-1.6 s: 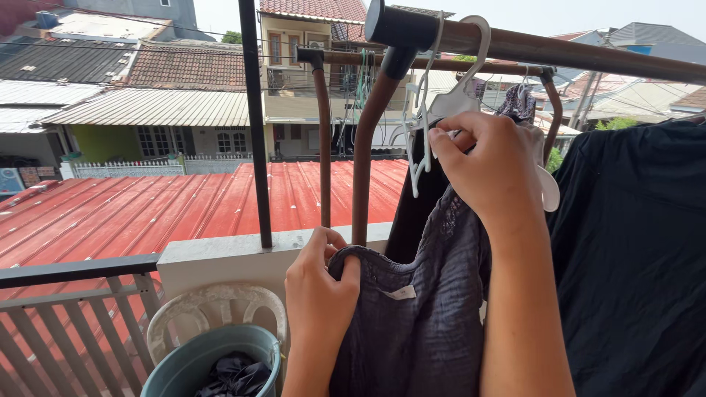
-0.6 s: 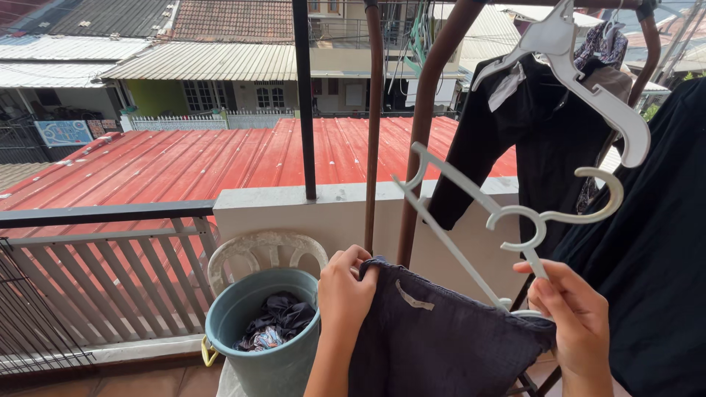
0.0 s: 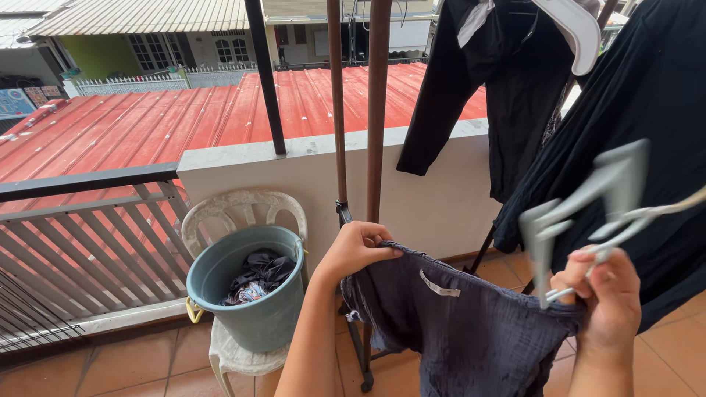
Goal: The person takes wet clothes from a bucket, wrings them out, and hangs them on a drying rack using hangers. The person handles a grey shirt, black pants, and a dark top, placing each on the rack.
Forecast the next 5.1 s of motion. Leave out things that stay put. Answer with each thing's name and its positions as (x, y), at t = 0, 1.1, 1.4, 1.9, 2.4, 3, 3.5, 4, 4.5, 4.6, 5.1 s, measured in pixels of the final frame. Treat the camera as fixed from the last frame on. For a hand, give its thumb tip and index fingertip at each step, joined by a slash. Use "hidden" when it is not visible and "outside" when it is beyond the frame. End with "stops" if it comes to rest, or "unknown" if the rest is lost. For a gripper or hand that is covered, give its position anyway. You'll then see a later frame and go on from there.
grey crinkled button-up shirt: (458, 329) (441, 325) (420, 319) (425, 315) (435, 309) (460, 311) (514, 289) (540, 237) (603, 133) (601, 121) (600, 120)
thin white plastic hanger: (590, 226) (439, 257) (422, 268) (445, 257) (447, 257) (486, 226) (535, 206) (619, 115) outside outside outside
left hand: (398, 256)/(391, 250) (429, 238)/(417, 224) (411, 252)/(400, 244) (437, 247)/(422, 248) (441, 251)/(424, 243) (455, 242)/(449, 220) (504, 185)/(499, 182) (585, 90)/(577, 87) outside outside outside
right hand: (597, 261)/(566, 249) (474, 280)/(473, 256) (510, 279)/(513, 265) (463, 260)/(474, 245) (487, 259)/(489, 249) (522, 229)/(533, 231) (583, 214)/(596, 213) (691, 121)/outside outside outside outside

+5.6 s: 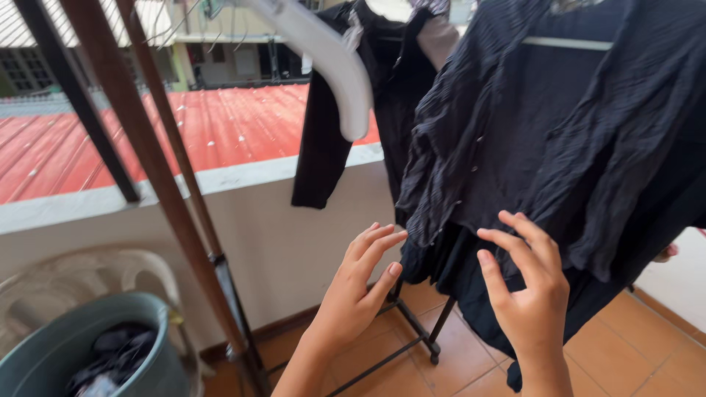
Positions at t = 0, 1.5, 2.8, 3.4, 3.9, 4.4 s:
wide white plastic hanger: (314, 44) (314, 44) (314, 44) (314, 44) outside outside
smooth dark grey top: (119, 347) (119, 347) outside (149, 345) (218, 335) (254, 328)
left hand: (399, 265)/(403, 235) outside outside (121, 344)/(126, 309) (220, 352)/(206, 329) (250, 298)/(237, 286)
right hand: (483, 251)/(486, 233) (154, 395)/(157, 372) (57, 384)/(63, 378) (129, 367)/(149, 344) (262, 2)/outside outside

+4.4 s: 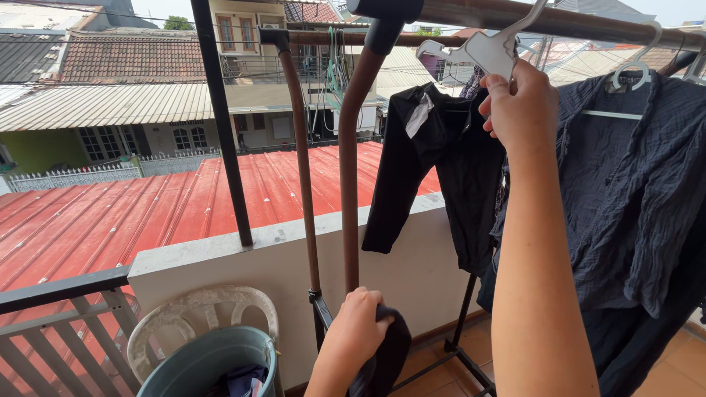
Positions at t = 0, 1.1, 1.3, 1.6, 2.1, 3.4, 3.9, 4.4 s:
wide white plastic hanger: (493, 55) (476, 382) (484, 381) (476, 395) (464, 381) (470, 329) (493, 308) (582, 158)
smooth dark grey top: (386, 351) outside outside outside outside outside outside (525, 317)
left hand: (391, 319)/(377, 309) (413, 304)/(418, 316) (398, 305)/(397, 319) (394, 314)/(388, 317) (414, 335)/(393, 368) (456, 378)/(428, 365) (463, 349)/(446, 337) (506, 201)/(494, 188)
right hand: (496, 78)/(487, 87) outside/(471, 392) outside/(488, 391) outside outside/(461, 395) (469, 368)/(474, 352) outside/(499, 381) (627, 232)/(638, 219)

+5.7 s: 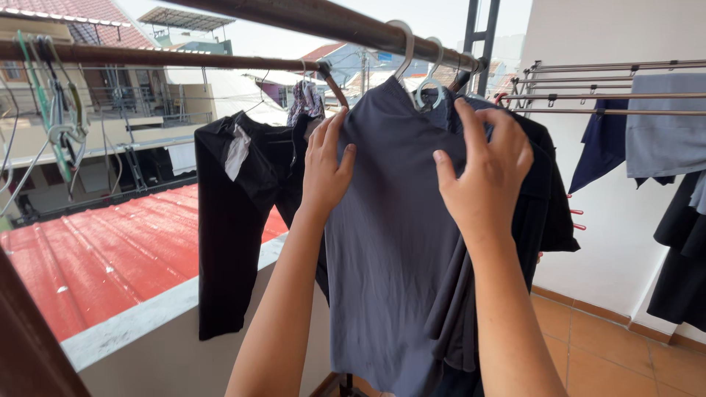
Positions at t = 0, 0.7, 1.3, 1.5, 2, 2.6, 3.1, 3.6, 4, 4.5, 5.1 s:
left hand: (352, 145)/(343, 113) outside outside outside outside outside outside outside outside outside outside
right hand: (443, 154)/(459, 116) outside outside outside outside outside outside outside outside outside outside

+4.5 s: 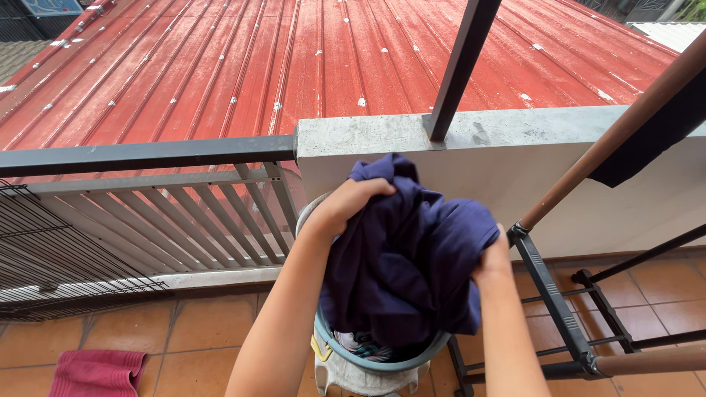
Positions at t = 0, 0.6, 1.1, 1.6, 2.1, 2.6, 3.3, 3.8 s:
navy garment with metal buckles: (406, 254) (386, 259) (399, 268) (412, 256) (386, 290) (405, 273) (572, 144) outside
left hand: (388, 188)/(391, 185) (410, 236)/(406, 227) (394, 212)/(408, 221) (415, 248)/(394, 188) (379, 244)/(392, 212) (390, 277)/(397, 252) (503, 51)/(501, 46) outside
right hand: (483, 214)/(467, 212) (414, 209)/(405, 180) (434, 271)/(431, 237) (460, 194)/(453, 179) (434, 249)/(437, 210) (446, 206)/(446, 195) outside outside

